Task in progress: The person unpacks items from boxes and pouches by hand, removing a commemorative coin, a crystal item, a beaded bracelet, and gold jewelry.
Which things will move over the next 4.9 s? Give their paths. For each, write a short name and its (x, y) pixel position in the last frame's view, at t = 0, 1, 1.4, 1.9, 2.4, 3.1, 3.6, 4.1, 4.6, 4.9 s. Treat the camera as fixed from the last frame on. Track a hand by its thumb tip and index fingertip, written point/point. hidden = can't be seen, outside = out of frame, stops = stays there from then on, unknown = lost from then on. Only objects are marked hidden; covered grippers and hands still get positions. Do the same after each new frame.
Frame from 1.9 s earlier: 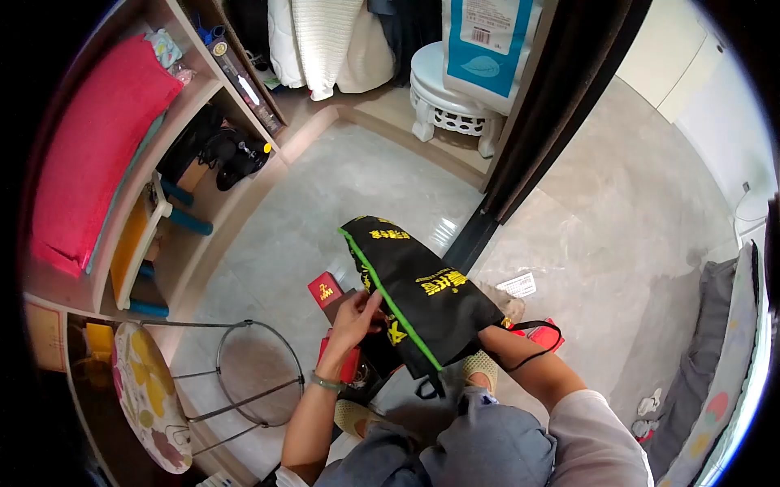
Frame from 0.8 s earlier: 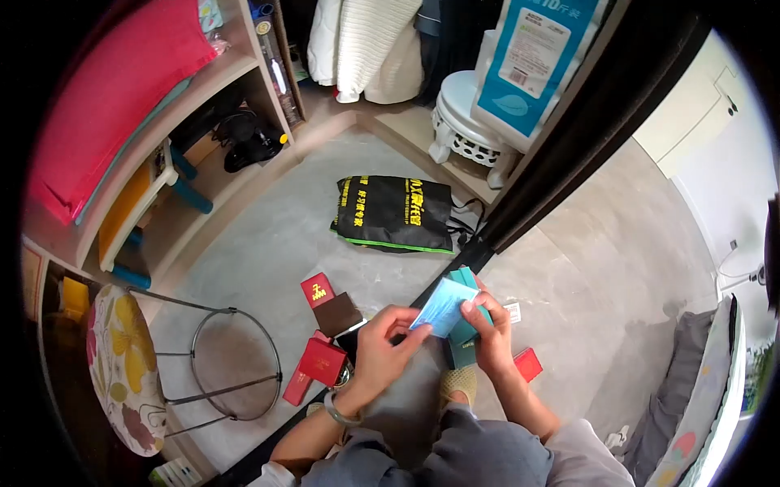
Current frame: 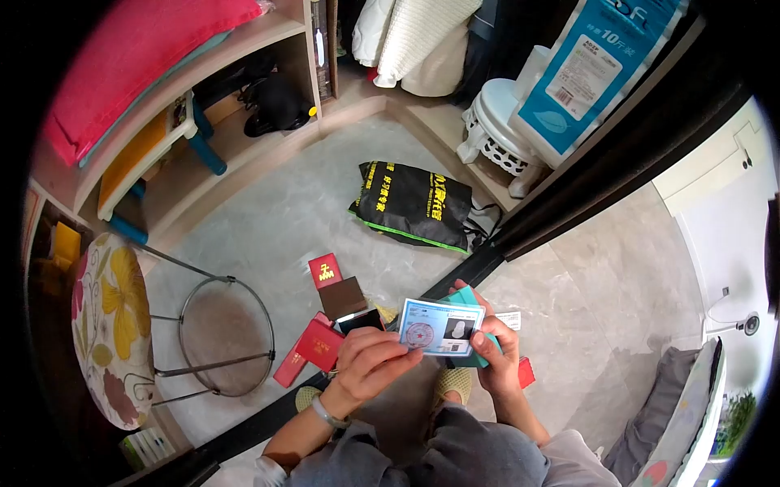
light blue photo card: (440, 329) (393, 308) stops
teal jewelry box: (470, 314) (439, 334) (431, 339) (431, 339) (435, 338) (440, 333) (445, 333) (429, 333) stops
left hand: (410, 355)/(415, 355) (441, 378)/(420, 305) (413, 389)/(419, 298) (416, 387)/(414, 290) (423, 387)/(417, 287) (437, 377)/(417, 286) (449, 378)/(429, 297) (442, 369)/(418, 299) (438, 368)/(416, 302) (440, 376)/(420, 306)
right hand: (476, 337)/(470, 339) (430, 366)/(442, 302) (500, 336)/(482, 286) (488, 327)/(476, 296) (487, 326)/(474, 297) (492, 323)/(479, 294) (424, 364)/(445, 307) (421, 358)/(423, 314) (417, 356)/(420, 313) (423, 354)/(426, 315)

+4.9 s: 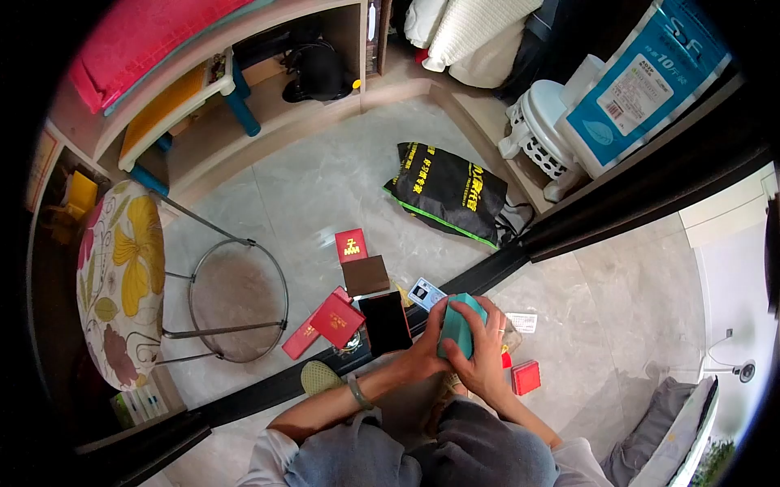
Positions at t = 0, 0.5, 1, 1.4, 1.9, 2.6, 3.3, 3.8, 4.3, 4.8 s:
teal jewelry box: (459, 325) (464, 343) (468, 343) (459, 336) (519, 289) stops
brown patterned box with gold tassel: (366, 275) (366, 275) (366, 275) (366, 275) (368, 274) (415, 283) (442, 310) (447, 315) (434, 316) (435, 313)
left hand: (459, 368)/(449, 295) (460, 376)/(459, 314) (461, 337)/(454, 330) (444, 323)/(442, 320) (375, 291)/(354, 257) (415, 305)/(400, 274) (434, 346)/(430, 290) (440, 356)/(437, 281) (436, 338)/(430, 283) (439, 340)/(431, 285)
right hand: (448, 344)/(457, 305) (468, 322)/(480, 297) (493, 310)/(486, 319) (475, 319)/(470, 317) (527, 296)/(521, 297) (453, 304)/(452, 273) (436, 345)/(461, 281) (476, 301)/(440, 296) (454, 328)/(437, 294) (441, 330)/(455, 289)

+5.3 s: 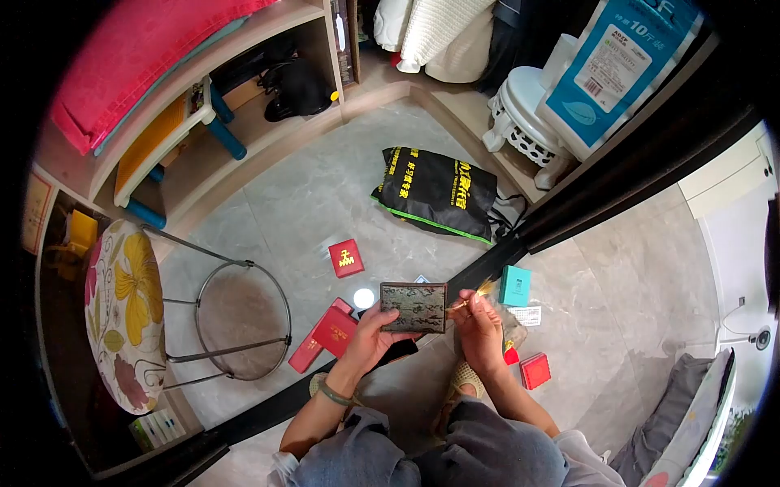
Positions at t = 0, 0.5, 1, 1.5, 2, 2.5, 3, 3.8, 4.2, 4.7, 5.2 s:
light blue photo card: (422, 280) (422, 280) (422, 280) (422, 280) (422, 280) (422, 280) (419, 296) (389, 334) (383, 342) hidden hidden
brown patterned box with gold tassel: (413, 307) (391, 306) (406, 316) (393, 311) (413, 358) (418, 360) (390, 326) (400, 332) (393, 334) stops
left hand: (396, 311)/(408, 292) (373, 316)/(398, 281) (367, 300)/(416, 298) (373, 306)/(411, 301) (404, 346)/(424, 352) (405, 345)/(426, 360) (358, 316)/(411, 332) (368, 318)/(406, 319) (366, 322)/(402, 323) (361, 317)/(400, 316) (367, 320)/(402, 321)
right hand: (477, 300)/(461, 295) (444, 314)/(430, 320) (465, 292)/(448, 300) (422, 333)/(417, 333) (422, 380)/(422, 360) (445, 318)/(451, 304) (429, 304)/(439, 290) (413, 324)/(412, 331) (415, 336)/(413, 319) (403, 351)/(392, 324) (404, 353)/(389, 337)

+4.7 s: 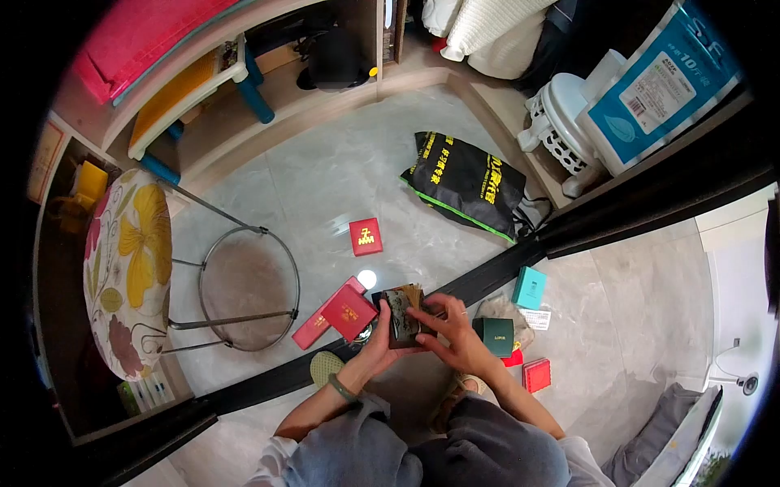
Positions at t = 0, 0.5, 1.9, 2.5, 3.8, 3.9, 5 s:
brown patterned box with gold tassel: (405, 317) (406, 318) (459, 284) stops
small red box with gold emblem: (366, 236) (366, 236) (426, 264) (447, 309) (464, 295) (476, 292) (512, 304)
left hand: (380, 300)/(419, 303) (386, 303)/(419, 308) (432, 282)/(426, 264) (454, 340)/(449, 271) (449, 277)/(442, 246) (435, 289)/(425, 269) (485, 331)/(492, 308)
right hand: (420, 340)/(414, 311) (421, 342)/(409, 323) (456, 278)/(441, 266) (469, 299)/(436, 287) (491, 291)/(445, 282) (504, 290)/(457, 278) (544, 294)/(506, 275)

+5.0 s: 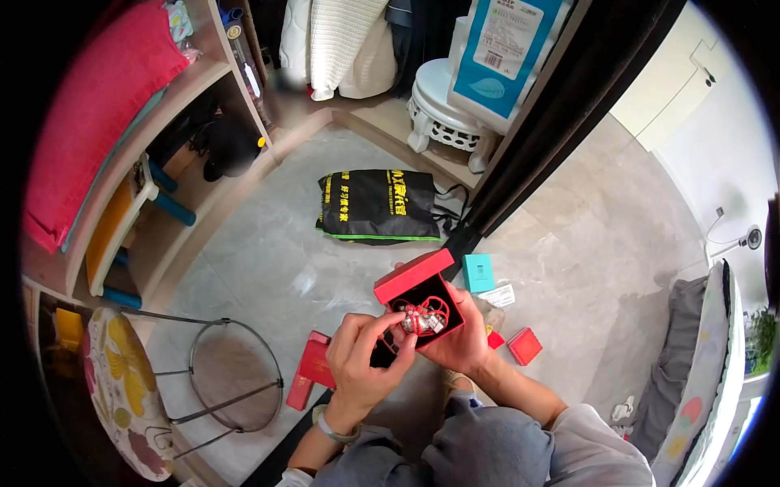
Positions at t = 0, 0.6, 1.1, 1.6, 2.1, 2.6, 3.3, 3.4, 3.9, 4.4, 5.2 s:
small red box with gold emblem: (420, 304) (414, 312) (409, 308) (381, 316) (353, 318) (323, 332) (338, 318) (343, 312) (336, 299) stops
red and gold bracelet box: (317, 362) (317, 362) (317, 362) (317, 362) (317, 362) (317, 362) (318, 360) (323, 360) (331, 342) (367, 332) (363, 326)
left hand: (407, 337)/(398, 317) (406, 335)/(395, 324) (410, 337)/(398, 323) (381, 322)/(352, 283) (386, 334)/(376, 309) (409, 350)/(400, 334) (340, 375)/(303, 348) (340, 379)/(303, 352) (353, 357)/(309, 331) (375, 348)/(346, 319) (353, 367)/(309, 296)
right hand: (452, 282)/(406, 281) (447, 286)/(402, 287) (444, 284)/(399, 287) (434, 289)/(386, 298) (441, 290)/(397, 297) (439, 299)/(407, 295) (389, 291)/(370, 301) (385, 288)/(367, 297) (385, 309)/(377, 311) (388, 318)/(361, 304) (392, 360)/(377, 294)

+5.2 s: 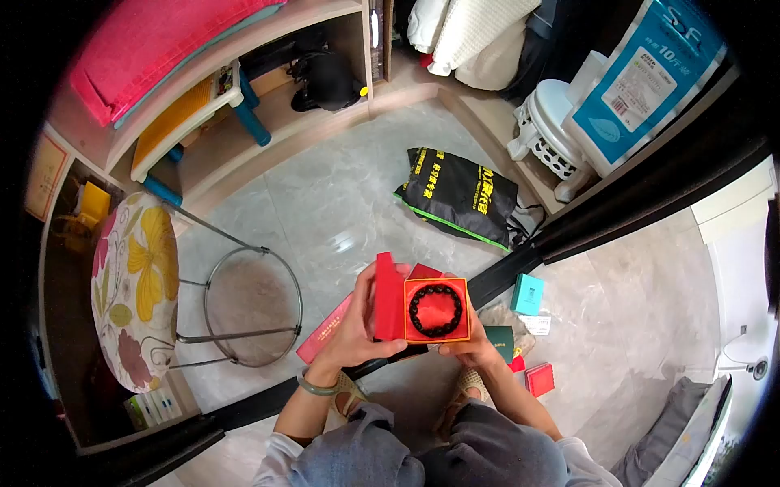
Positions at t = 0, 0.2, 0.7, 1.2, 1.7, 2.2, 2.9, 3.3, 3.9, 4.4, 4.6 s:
red and gold bracelet box: (433, 309) (430, 307) (433, 287) (441, 283) (485, 292) (572, 341) (565, 358) (557, 360) (563, 359) (569, 352) (570, 353)
clear pouch of gold jewelry: (353, 339) (353, 339) (353, 339) (359, 339) (388, 318) (579, 379) (581, 378) (588, 385) (584, 378) (595, 427) (596, 427)
left hand: (411, 347)/(390, 260) (396, 336)/(384, 252) (375, 307)/(375, 274) (365, 360)/(362, 337) (367, 320)/(371, 308) (484, 327)/(495, 308) (510, 330)/(513, 309) (527, 338)/(536, 316) (521, 345)/(521, 315) (506, 401)/(516, 398) (506, 399)/(521, 399)
right hand: (441, 351)/(446, 281) (443, 355)/(451, 272) (463, 307)/(457, 272) (469, 304)/(466, 271) (505, 316)/(505, 275) (561, 359)/(567, 305) (552, 368)/(562, 315) (545, 358)/(557, 315) (558, 367)/(562, 315) (564, 366)/(563, 313) (566, 368)/(564, 313)

